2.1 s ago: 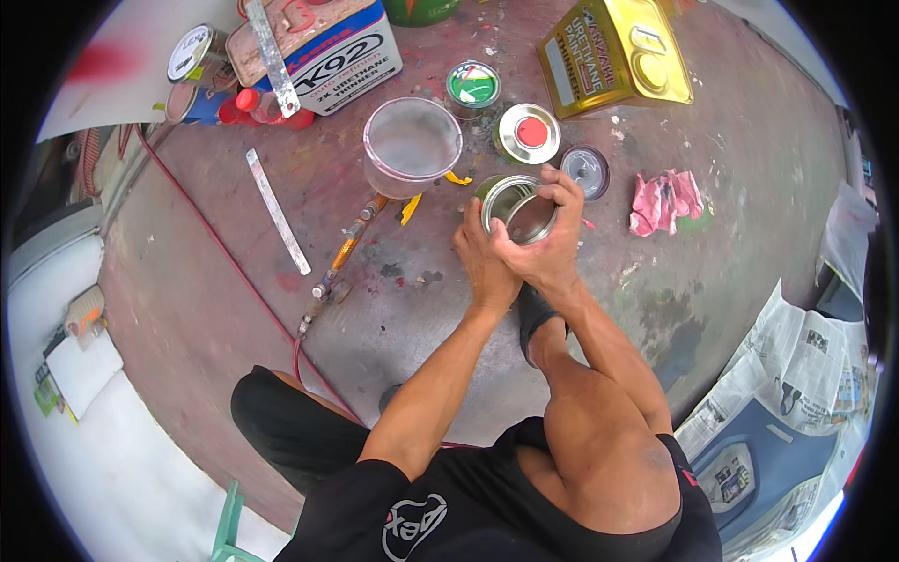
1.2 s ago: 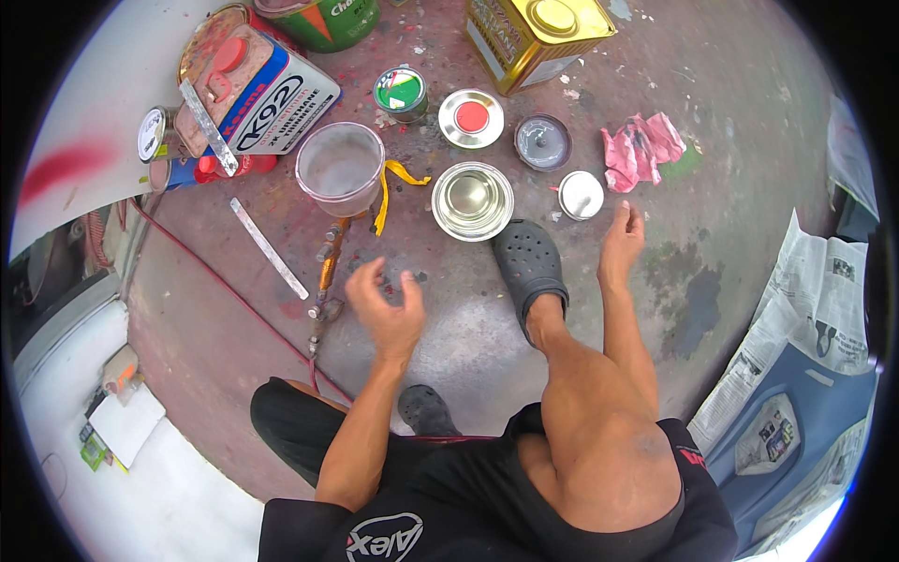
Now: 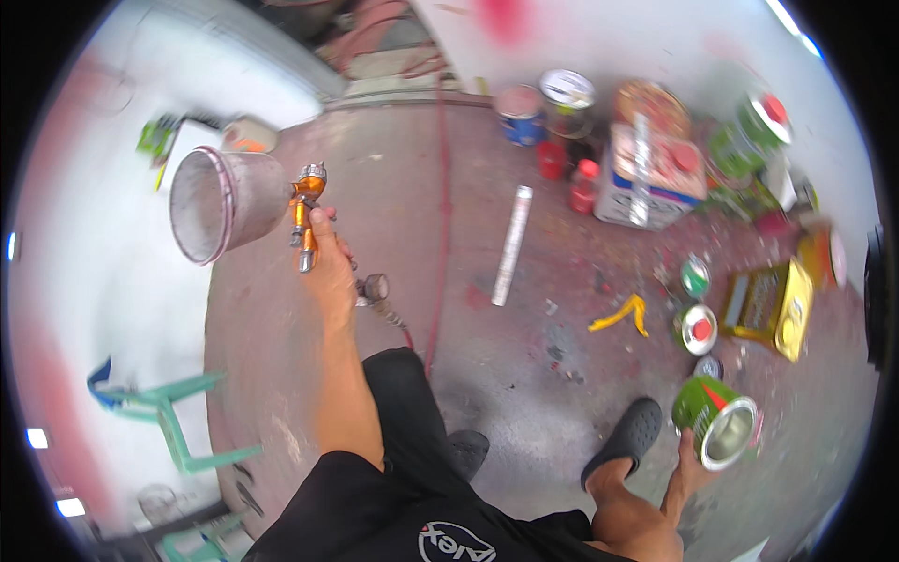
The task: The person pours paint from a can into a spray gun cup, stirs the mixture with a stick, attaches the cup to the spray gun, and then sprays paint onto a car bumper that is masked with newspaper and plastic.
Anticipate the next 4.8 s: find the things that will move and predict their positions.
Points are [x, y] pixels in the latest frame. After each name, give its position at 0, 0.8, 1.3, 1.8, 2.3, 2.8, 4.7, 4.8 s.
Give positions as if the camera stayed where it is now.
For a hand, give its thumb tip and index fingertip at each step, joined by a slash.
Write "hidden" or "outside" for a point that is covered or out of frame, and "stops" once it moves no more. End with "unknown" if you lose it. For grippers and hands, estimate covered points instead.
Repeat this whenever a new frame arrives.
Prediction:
green paint can with wide opening: [714, 421] [760, 431] [793, 492] [782, 491] [788, 483] [792, 480] [677, 359] [672, 360]
orange spray gun with translucent cup: [250, 202] [222, 231] [665, 392] [680, 420] [673, 414] [676, 410] [541, 293] [534, 288]
red air hose: [438, 302] [455, 293] [517, 309] [516, 291] [537, 285] [546, 283] [526, 222] [530, 214]
left hand: [316, 211]/[331, 215] [289, 212]/[307, 199] [610, 386]/[624, 353] [630, 412]/[642, 385] [623, 405]/[635, 385] [627, 405]/[637, 384] [540, 341]/[545, 329] [536, 336]/[539, 326]
right hand: [686, 434]/[726, 425] [714, 453]/[781, 425] unknown

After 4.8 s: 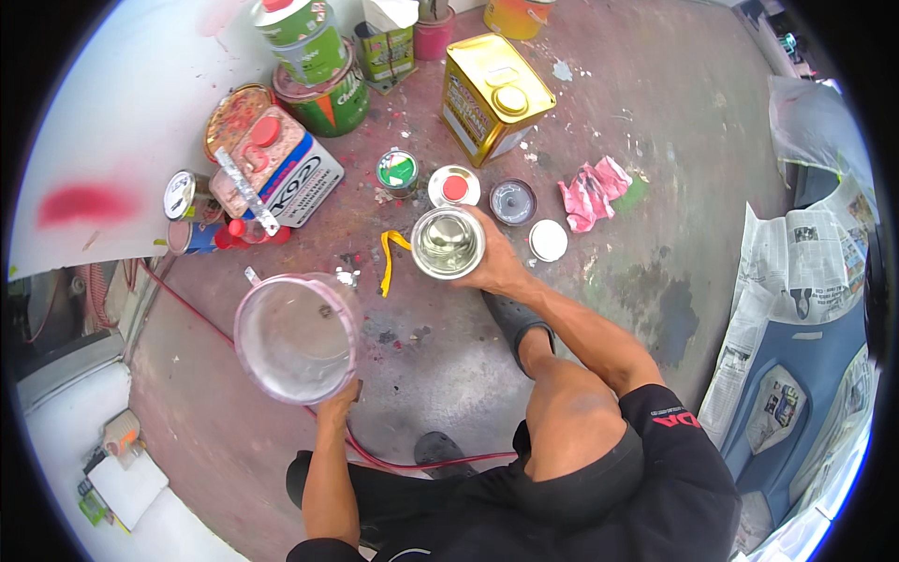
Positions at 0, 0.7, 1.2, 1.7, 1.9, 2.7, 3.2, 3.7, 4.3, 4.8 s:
green paint can with wide opening: [447, 242] [445, 268] [445, 268] [445, 268] [445, 268] [445, 268] [401, 254] [355, 241] [335, 222] [335, 222]
round metal can lid: [548, 240] [548, 240] [541, 242] [499, 246] [447, 254] [439, 265] [390, 248] [350, 234] [328, 218] [328, 218]
orange spray gun with translucent cup: [298, 339] [289, 340] [292, 342] [302, 344] [308, 349] [306, 362] [293, 358] [314, 382] [327, 372] [335, 336]
red air hose: [218, 327] [206, 299] [205, 298] [212, 309] [212, 311] [211, 321] [200, 327] [218, 339] [228, 337] [242, 349]
left hand: [352, 350]/[349, 339] [345, 336]/[340, 323] [344, 347]/[345, 338] [344, 336]/[345, 324] [342, 338]/[342, 325] [333, 352]/[335, 338] [331, 363]/[333, 349] [338, 374]/[340, 360] [350, 378]/[353, 364] [360, 373]/[362, 355]
right hand: [446, 277]/[461, 203] [489, 277]/[483, 224] [544, 265]/[545, 219] [491, 277]/[504, 214] [451, 289]/[461, 232] [439, 280]/[435, 217] [405, 283]/[391, 232] [364, 265]/[340, 197] [444, 195]/[465, 173] [461, 197]/[451, 170]

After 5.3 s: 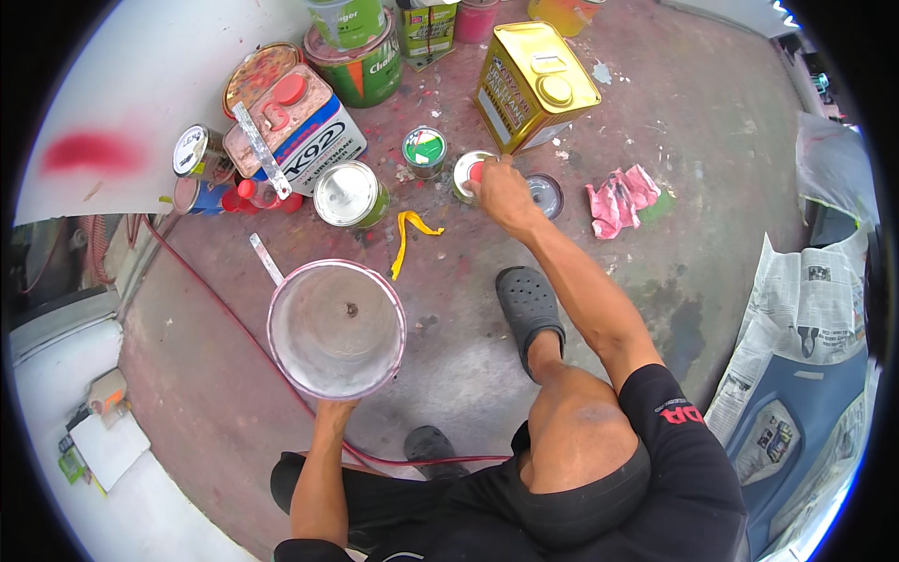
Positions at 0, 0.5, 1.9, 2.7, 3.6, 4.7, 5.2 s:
orange spray gun with translucent cup: [337, 330] [333, 340] [333, 348] [371, 313] [358, 328] [384, 346] [381, 346]
red air hose: [232, 312] [225, 313] [225, 314] [242, 336] [242, 328] [236, 334] [226, 337]
small green can with red spout: [473, 177] [471, 177] [483, 173] [473, 178] [446, 196] [427, 87] [425, 109]
red plastic cap: [478, 173] [476, 173] [347, 197] stops
left hand: [353, 372]/[357, 363] [344, 377]/[349, 376] [344, 376]/[349, 372] [377, 351]/[358, 328] [372, 359]/[351, 332] [371, 371]/[345, 342] [365, 368]/[337, 342]
right hand: [484, 188]/[480, 161] [483, 188]/[482, 165] [412, 204]/[444, 145] [465, 200]/[485, 178] [443, 223]/[458, 187] [413, 110]/[442, 81] [305, 6]/outside

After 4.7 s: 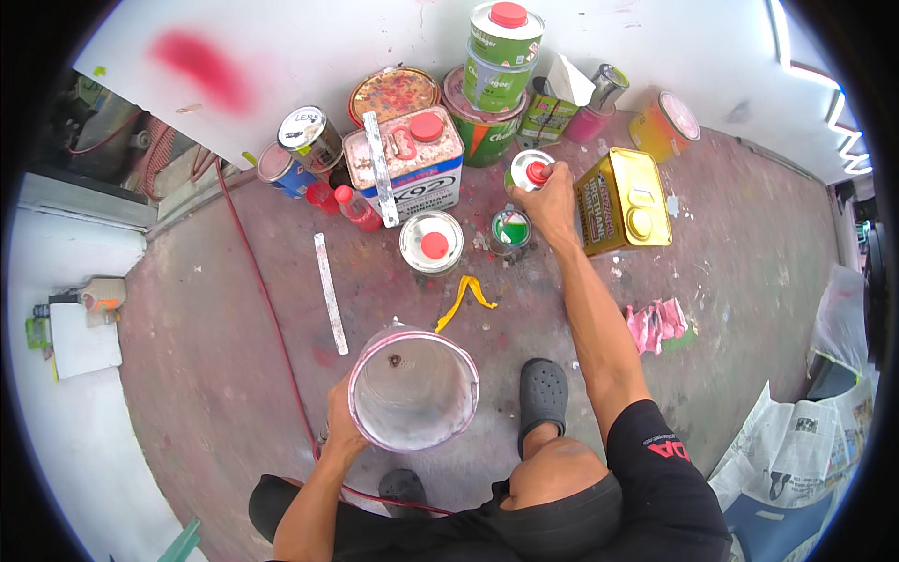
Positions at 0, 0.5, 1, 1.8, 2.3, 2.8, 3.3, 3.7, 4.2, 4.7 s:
orange spray gun with translucent cup: [413, 389] [411, 389] [394, 385] [404, 353] [393, 357] [402, 361] [454, 354] [475, 344] [501, 347] [509, 348]
red air hose: [277, 320] [266, 319] [279, 334] [277, 318] [279, 317] [280, 319] [283, 355] [268, 364] [264, 365] [262, 369]
small green can with red spout: [531, 173] [520, 191] stops
small green can with red spout: [504, 34] [504, 34] [591, 165] [527, 314] [532, 317] [531, 317] [570, 314] [631, 315] [645, 341] [619, 385]
red plastic cap: [508, 14] [508, 14] [607, 161] [531, 315] [497, 356] [494, 348] stops
left hand: [392, 406]/[378, 371] [389, 402]/[371, 369] [390, 395]/[380, 369] [395, 395]/[390, 368] [390, 401]/[385, 371] [398, 400]/[389, 372] [415, 387]/[411, 364] [430, 382]/[428, 351] [452, 385]/[440, 353] [457, 385]/[447, 351]
right hand: [512, 189]/[545, 173] [472, 57]/[549, 25] [556, 194]/[623, 128] [518, 328]/[534, 303] [496, 371]/[499, 345] [508, 342]/[559, 297] [547, 341]/[612, 287] [589, 359]/[713, 264] [581, 390]/[753, 275] [574, 420]/[738, 325]

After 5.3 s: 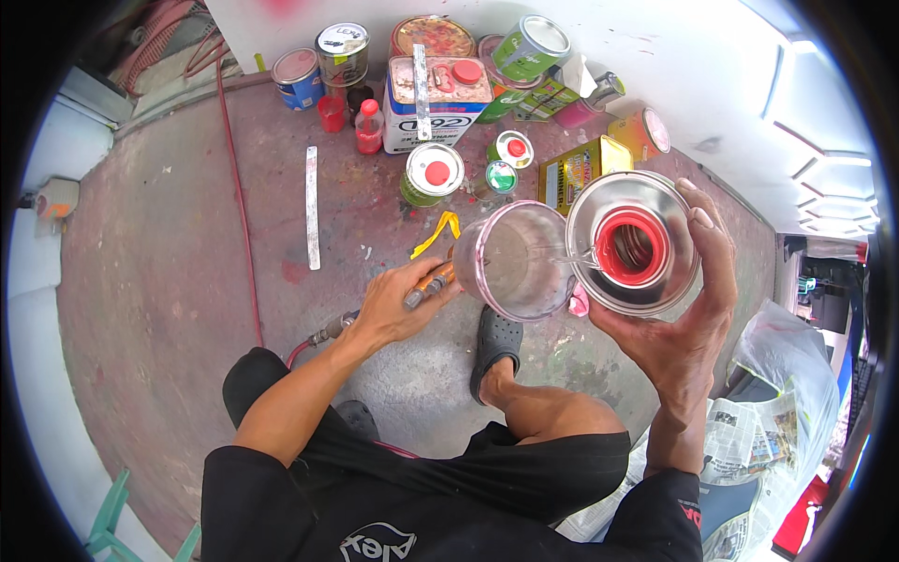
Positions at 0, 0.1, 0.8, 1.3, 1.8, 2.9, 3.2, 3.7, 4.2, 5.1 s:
orange spray gun with translucent cup: [503, 264] [503, 264] [499, 260] [497, 258] [497, 258] [321, 258] [334, 268] [399, 271] [454, 255] [498, 277]
red air hose: [250, 260] [251, 260] [251, 258] [251, 257] [250, 258] [265, 183] [258, 197] [260, 244] [244, 266] [243, 261]
small green can with red spout: [632, 243] [631, 242] [622, 229] [616, 221] [616, 222] [518, 219] [512, 212] stops
metal stirring stick: [421, 93] [421, 93] [421, 93] [421, 93] [421, 93] [421, 93] [421, 93] [435, 80] [587, 273] [539, 275]
left hand: [456, 292]/[447, 262] [457, 292]/[447, 262] [453, 289]/[442, 262] [443, 286]/[440, 257] [446, 285]/[440, 258] [353, 290]/[338, 301] [349, 298]/[339, 297] [365, 301]/[365, 280] [415, 288]/[404, 261] [448, 301]/[441, 277]
right hand: [599, 291]/[673, 209] [598, 290]/[671, 210] [594, 278]/[664, 197] [594, 272]/[659, 192] [592, 278]/[678, 177] [489, 234]/[532, 214] [491, 222]/[538, 198] [456, 107]/[442, 83] [622, 291]/[617, 260] [556, 298]/[551, 279]

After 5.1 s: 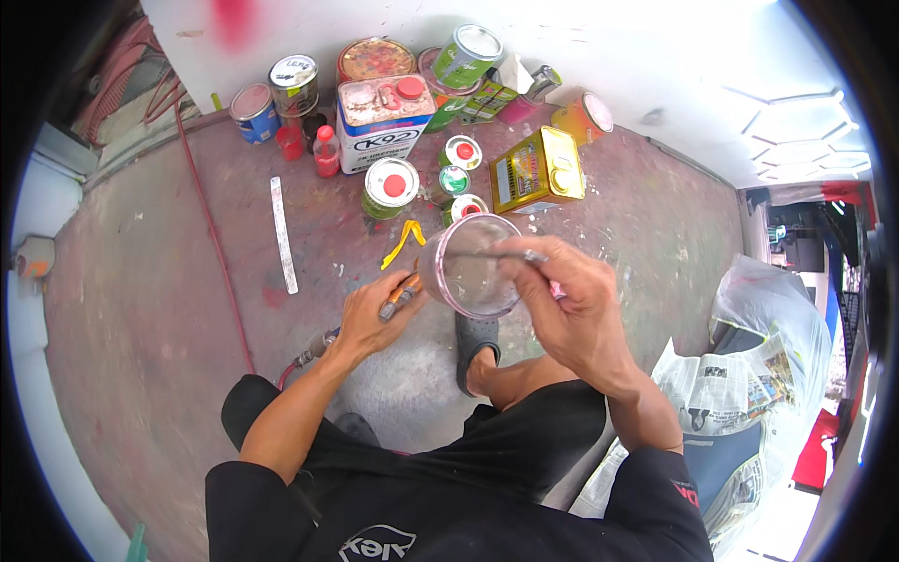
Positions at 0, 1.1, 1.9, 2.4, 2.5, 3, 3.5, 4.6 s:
orange spray gun with translucent cup: [464, 270] [444, 270] [457, 269] [450, 267] [457, 266] [459, 265] stops
red air hose: [229, 292] [218, 248] [219, 270] [223, 271] [225, 272] [226, 274] [227, 291] [224, 292]
metal stirring stick: [494, 254] [494, 281] [500, 253] [495, 262] [493, 281] [488, 277] [489, 267] [489, 250]
right hand: [513, 271]/[505, 256] [500, 300]/[487, 274] [521, 281]/[512, 257] [504, 279]/[491, 257] [509, 288]/[497, 268] [505, 281]/[492, 264] [510, 273]/[500, 253] [513, 254]/[505, 237]

